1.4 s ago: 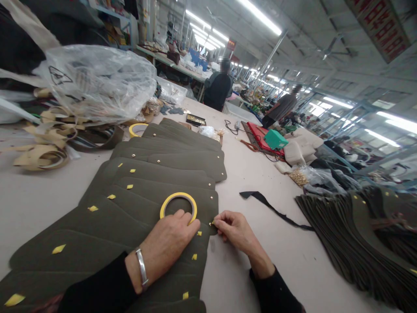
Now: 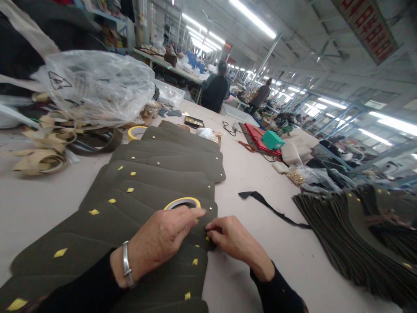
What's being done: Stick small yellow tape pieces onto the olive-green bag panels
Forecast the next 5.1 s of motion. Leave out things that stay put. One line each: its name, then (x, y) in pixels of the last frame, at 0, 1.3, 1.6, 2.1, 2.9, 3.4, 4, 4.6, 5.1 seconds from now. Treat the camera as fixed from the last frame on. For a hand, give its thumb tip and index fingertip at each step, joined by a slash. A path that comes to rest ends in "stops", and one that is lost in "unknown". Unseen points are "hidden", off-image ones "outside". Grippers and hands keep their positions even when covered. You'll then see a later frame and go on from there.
yellow tape roll: (182, 210) (181, 207) (181, 207) (179, 208) (181, 210) (183, 211) (186, 212) (174, 205) (174, 204)
small yellow tape piece: hidden (211, 209) (210, 209) (209, 211) (202, 245) stops
left hand: (193, 222)/(205, 213) (190, 226)/(193, 229) (191, 227)/(193, 231) (191, 227)/(193, 230) (194, 223)/(204, 202) (194, 223)/(198, 227) (197, 229)/(195, 237) (185, 221)/(188, 226) (186, 220)/(188, 225)
right hand: (213, 232)/(205, 239) (213, 209)/(212, 213) (212, 209)/(210, 209) (213, 213)/(208, 215) (208, 220)/(201, 216) (207, 223)/(200, 227) (210, 210)/(211, 214) (208, 211)/(206, 218) (211, 218)/(206, 219)

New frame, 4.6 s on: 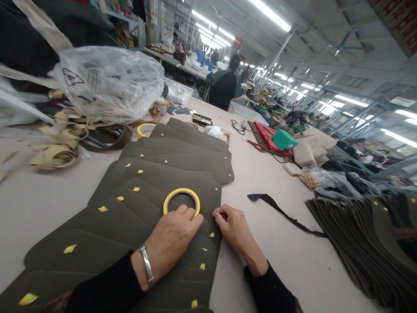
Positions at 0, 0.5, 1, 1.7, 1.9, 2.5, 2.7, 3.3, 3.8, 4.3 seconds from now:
yellow tape roll: (182, 205) (181, 204) (177, 202) (190, 207) (189, 211) (189, 203) (189, 203) (188, 204) (176, 203) (177, 203)
small yellow tape piece: (213, 215) (214, 215) (214, 224) (213, 229) (213, 230) (212, 234) (212, 234) (212, 234) (212, 234) hidden
small yellow tape piece: hidden hidden hidden hidden hidden (222, 207) (219, 206) (219, 206) (215, 206) (201, 231)
left hand: (192, 223)/(195, 228) (193, 221)/(195, 226) (188, 216)/(194, 220) (203, 222)/(214, 206) (202, 224)/(206, 227) (199, 224)/(200, 228) (199, 225)/(201, 228) (198, 225)/(201, 228) (185, 218)/(192, 222) (188, 219)/(193, 223)
right hand: (216, 213)/(215, 219) (220, 220)/(214, 221) (220, 224)/(215, 232) (211, 222)/(205, 225) (215, 224)/(209, 229) (224, 206)/(223, 210) (219, 206)/(219, 211) (224, 207)/(221, 209) (219, 206)/(216, 205) (205, 220)/(198, 220)

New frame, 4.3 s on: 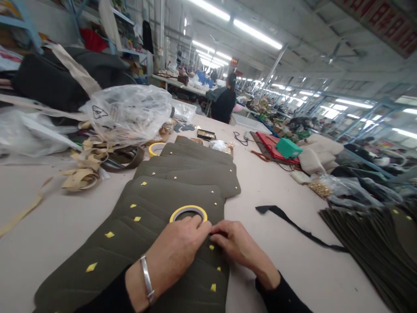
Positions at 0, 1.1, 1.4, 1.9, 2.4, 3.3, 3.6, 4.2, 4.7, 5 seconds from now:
yellow tape roll: (188, 218) (191, 218) (185, 211) (185, 214) (183, 214) (189, 211) (193, 217) (194, 218) (197, 218) (189, 215)
small yellow tape piece: hidden hidden (214, 231) (210, 231) (208, 235) (209, 240) stops
left hand: (199, 234)/(204, 238) (207, 235)/(208, 242) (197, 229)/(201, 233) (195, 231)/(199, 235) (194, 231)/(199, 234) (201, 228)/(204, 230) (207, 230)/(215, 208) (207, 232)/(212, 232) (208, 232)/(209, 238) (200, 233)/(203, 237)
right hand: (215, 236)/(208, 235) (216, 228)/(214, 231) (217, 229)/(215, 232) (214, 231)/(210, 232) (216, 237)/(210, 240) (215, 233)/(213, 243) (221, 229)/(212, 230) (218, 233)/(212, 236) (218, 220)/(218, 222) (218, 214)/(216, 215)

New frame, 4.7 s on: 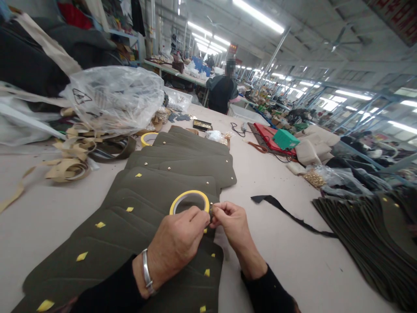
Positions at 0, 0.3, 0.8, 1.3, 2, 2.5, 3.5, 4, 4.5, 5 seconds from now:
yellow tape roll: (190, 208) (183, 205) (182, 205) (179, 205) (171, 204) (172, 203) (168, 196) (176, 198) (182, 206) (180, 207)
small yellow tape piece: (212, 210) (211, 203) (207, 203) (208, 203) (209, 205) (209, 205) (209, 205) (209, 205) hidden hidden
left hand: (201, 221)/(202, 227) (193, 222)/(196, 226) (194, 222)/(197, 225) (190, 219)/(195, 223) (189, 215)/(189, 219) (190, 215)/(189, 219) (184, 208)/(183, 211) (188, 209)/(194, 205) (195, 218)/(204, 202) (194, 216)/(195, 223)
right hand: (212, 209)/(211, 211) (213, 203)/(211, 205) (213, 200)/(212, 192) (212, 205)/(208, 207) (218, 202)/(212, 200) (213, 200)/(210, 195) (207, 200)/(210, 196) (214, 198)/(215, 189) (205, 219)/(198, 218) (207, 220)/(200, 221)

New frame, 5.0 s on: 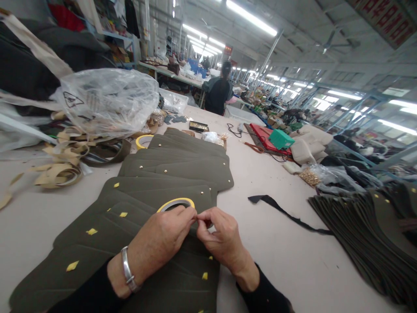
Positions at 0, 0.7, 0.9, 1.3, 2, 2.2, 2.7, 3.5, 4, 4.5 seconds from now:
small yellow tape piece: hidden (205, 218) (203, 219) (204, 217) (204, 231) stops
left hand: (191, 219)/(191, 225) (183, 221)/(187, 224) (182, 221)/(187, 224) (184, 222)/(186, 226) (186, 218)/(188, 220) (190, 219)/(201, 203) (192, 221)/(198, 219) (184, 223)/(188, 226) stops
right hand: (204, 222)/(197, 223) (208, 218)/(205, 222) (207, 217)/(204, 221) (212, 218)/(209, 221) (208, 228)/(207, 239) (209, 215)/(202, 213) (203, 220)/(198, 223) (206, 204)/(205, 207) (207, 202)/(206, 196) (206, 202)/(205, 210)

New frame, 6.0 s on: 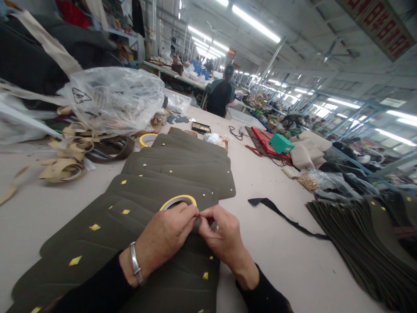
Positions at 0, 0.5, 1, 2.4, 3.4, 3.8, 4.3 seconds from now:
yellow tape roll: (179, 208) (176, 197) (173, 208) stops
small yellow tape piece: hidden (202, 202) (204, 219) (201, 228) stops
left hand: (193, 217)/(196, 221) (188, 211)/(192, 212) (189, 221)/(191, 222) (190, 217)/(197, 216) (191, 216)/(193, 221) (189, 218)/(192, 221) (185, 220)/(190, 223)
right hand: (205, 218)/(199, 222) (205, 204)/(202, 201) (208, 217)/(207, 220) (206, 228)/(205, 240) (202, 216)/(198, 220) (205, 201)/(204, 204) (205, 202)/(202, 202)

